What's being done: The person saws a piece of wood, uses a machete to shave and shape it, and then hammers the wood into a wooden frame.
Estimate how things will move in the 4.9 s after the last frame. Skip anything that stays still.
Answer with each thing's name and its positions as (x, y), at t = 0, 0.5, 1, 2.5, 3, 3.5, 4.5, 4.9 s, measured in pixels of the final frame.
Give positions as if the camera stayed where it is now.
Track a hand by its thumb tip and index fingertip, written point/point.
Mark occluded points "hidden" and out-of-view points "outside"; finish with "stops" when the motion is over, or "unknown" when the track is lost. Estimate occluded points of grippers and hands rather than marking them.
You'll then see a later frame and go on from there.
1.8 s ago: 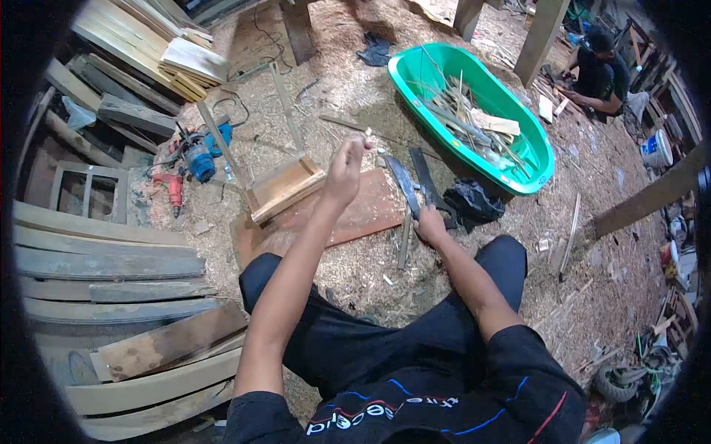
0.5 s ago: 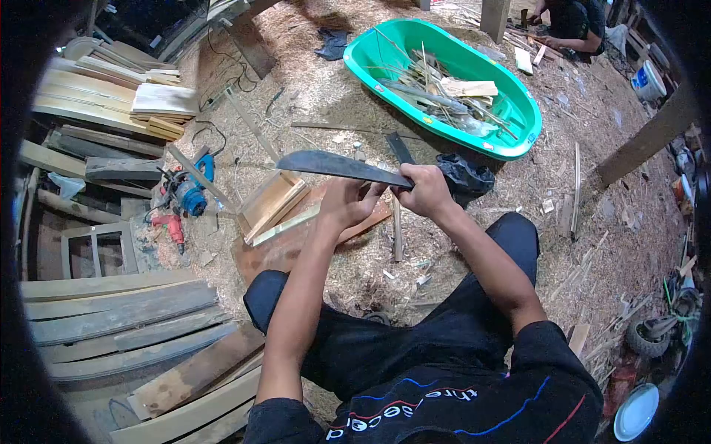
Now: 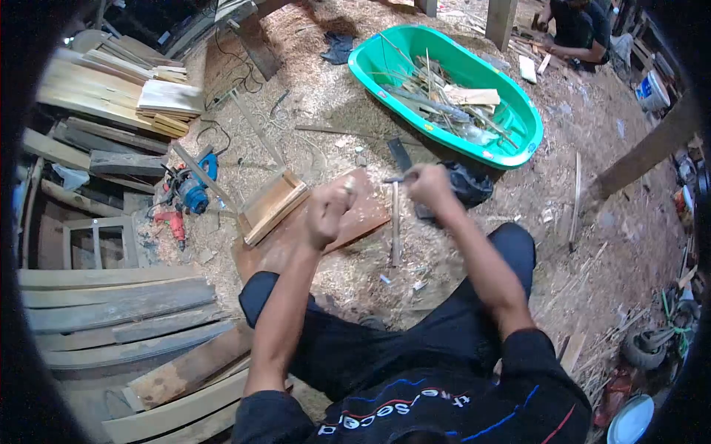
machete: (387, 180) (333, 162) (319, 197) (354, 176) (358, 120) (402, 174) (399, 188) (397, 195)
pale wooden stick: (342, 194) (338, 194) (292, 236) (295, 245) (337, 174) (361, 224) (342, 165) (330, 150)
left hand: (350, 196)/(344, 210) (356, 186)/(353, 201) (366, 197)/(354, 203) (364, 214)/(356, 224) (335, 174)/(356, 170) (347, 177)/(350, 174) (304, 201)/(290, 187) (293, 196)/(287, 185)
right hand: (406, 179)/(409, 178) (384, 189)/(400, 186) (384, 201)/(394, 194) (401, 190)/(401, 181) (387, 171)/(398, 177) (412, 195)/(426, 187) (344, 166)/(345, 174) (333, 153)/(330, 161)

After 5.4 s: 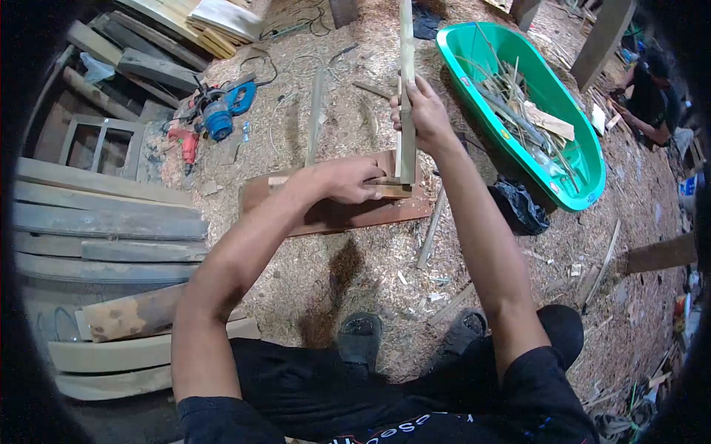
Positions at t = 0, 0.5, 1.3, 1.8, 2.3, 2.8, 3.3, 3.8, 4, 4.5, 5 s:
pale wooden stick: (408, 94) (402, 107) (397, 107) (403, 105) (400, 108) stops
left hand: (375, 200)/(374, 183) (404, 199)/(388, 178) (404, 202)/(381, 177) (403, 193)/(386, 176) (403, 193)/(389, 172) (404, 193)/(389, 166) (401, 190)/(391, 160) (402, 191)/(391, 163) (400, 190)/(390, 162) (402, 192)/(392, 163) (407, 186)/(390, 155)
right hand: (406, 83)/(399, 77) (403, 99)/(394, 94) (397, 101)/(392, 90) (403, 91)/(395, 87) (403, 97)/(394, 94) stops

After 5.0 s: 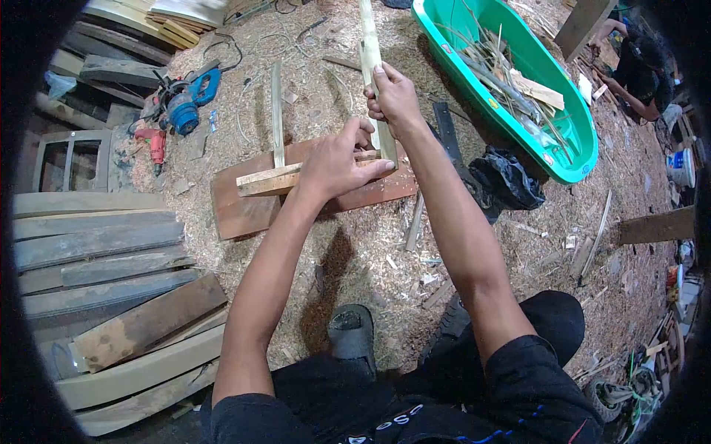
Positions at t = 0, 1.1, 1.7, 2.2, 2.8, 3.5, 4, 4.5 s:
pale wooden stick: (374, 80) (420, 72) (388, 133) (383, 158) (405, 131) (467, 165) (456, 165) (388, 145)
wooden frame with panel and two legs: (298, 172) (301, 161) (290, 125) (296, 132) stops
black plastic bag: (507, 180) (507, 180) (507, 180) (507, 180) (507, 180) (505, 196) (502, 194) (503, 190)
left hand: (390, 166)/(369, 132) (384, 169)/(361, 144) (325, 139)/(320, 122) (371, 158)/(367, 154) (408, 149)/(406, 144) (492, 178)/(467, 178) (472, 175)/(455, 172) (391, 156)/(392, 154)
right hand: (375, 66)/(366, 63) (421, 63)/(411, 60) (387, 131)/(384, 136) (387, 153)/(388, 153) (504, 143)/(507, 142) (492, 189)/(497, 174) (493, 176)/(493, 173) (430, 165)/(433, 167)

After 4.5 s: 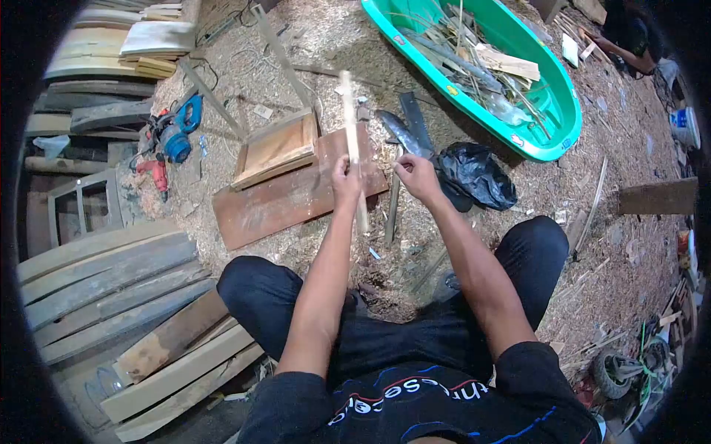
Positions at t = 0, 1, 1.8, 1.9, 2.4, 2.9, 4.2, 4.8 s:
pale wooden stick: (353, 150) (303, 200) stops
hammer with wooden handle: (393, 200) (393, 200) (393, 200) (393, 200) (393, 200) (393, 200) (374, 165) (370, 179)
left hand: (357, 159)/(358, 157) (346, 180)/(344, 172) (356, 181)/(353, 175) (355, 181)/(353, 175) (355, 179)/(352, 172) (364, 165)/(364, 160) (352, 159)/(350, 156) (350, 160)/(347, 162)
right hand: (393, 163)/(399, 164) (367, 166)/(373, 167) (364, 172)/(369, 171) (364, 172)/(369, 171) (369, 166)/(371, 167) (375, 166)/(375, 171) (366, 170)/(369, 154) (371, 198)/(374, 179)

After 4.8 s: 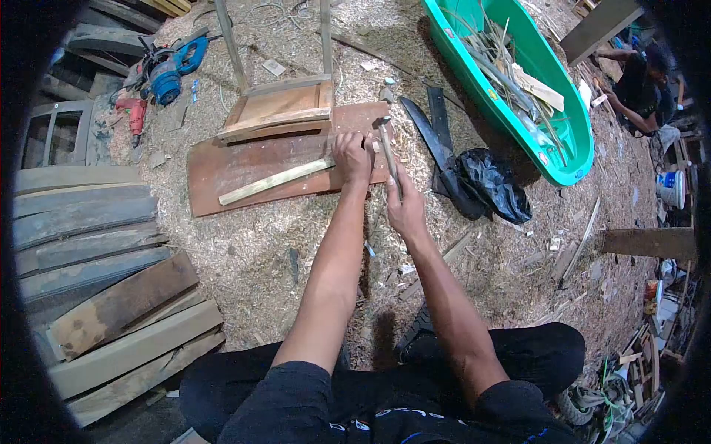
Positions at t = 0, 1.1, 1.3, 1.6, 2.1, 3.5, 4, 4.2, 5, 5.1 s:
pale wooden stick: (297, 172) (296, 171) (297, 172) (297, 171) (298, 171) (299, 179) (313, 186) hidden hidden hidden
hammer with wooden handle: (391, 161) (386, 164) (396, 153) (419, 112) (400, 148) (439, 138) (517, 168) (655, 146) hidden hidden
left hand: (368, 137)/(364, 139) (367, 139)/(363, 140) (368, 138)/(364, 140) (370, 132)/(368, 132) (372, 140)/(370, 138) (375, 139)/(372, 134) (417, 111)/(413, 107) (644, 58)/(619, 65) unknown
right hand: (390, 181)/(396, 162) (391, 181)/(396, 163) (396, 173)/(401, 155) (414, 137)/(418, 132) (407, 184)/(410, 181) (428, 172)/(436, 179) (496, 227)/(500, 233) (650, 207)/(641, 225) unknown

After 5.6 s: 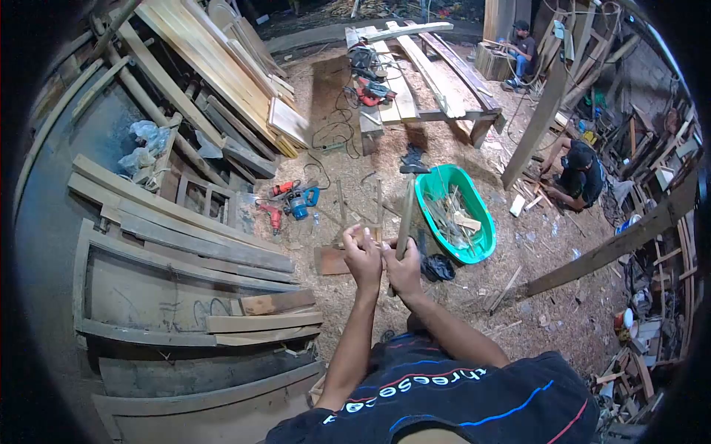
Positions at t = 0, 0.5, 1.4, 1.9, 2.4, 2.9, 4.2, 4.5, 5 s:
pale wooden stick: (361, 244) (427, 261) (426, 229) (429, 285) (434, 355) (448, 374) (358, 381) (358, 387) (372, 381)
hammer with wooden handle: (405, 222) (473, 194) (481, 233) (472, 316) (459, 391) (433, 422) (340, 406) (330, 406) (322, 394)
left hand: (367, 229)/(360, 227) (427, 227)/(437, 236) (436, 232)/(434, 238) (457, 300)/(455, 299) (451, 377)/(449, 374) (452, 394)/(452, 389) (355, 380)/(359, 381) (356, 385)/(358, 388) (368, 381)/(371, 383)
right hand: (385, 246)/(391, 243) (448, 215)/(458, 214) (464, 245)/(463, 248) (451, 314)/(448, 317) (445, 384)/(438, 382) (433, 413)/(423, 407) (337, 395)/(334, 401) (331, 396)/(328, 401) (335, 391)/(323, 390)

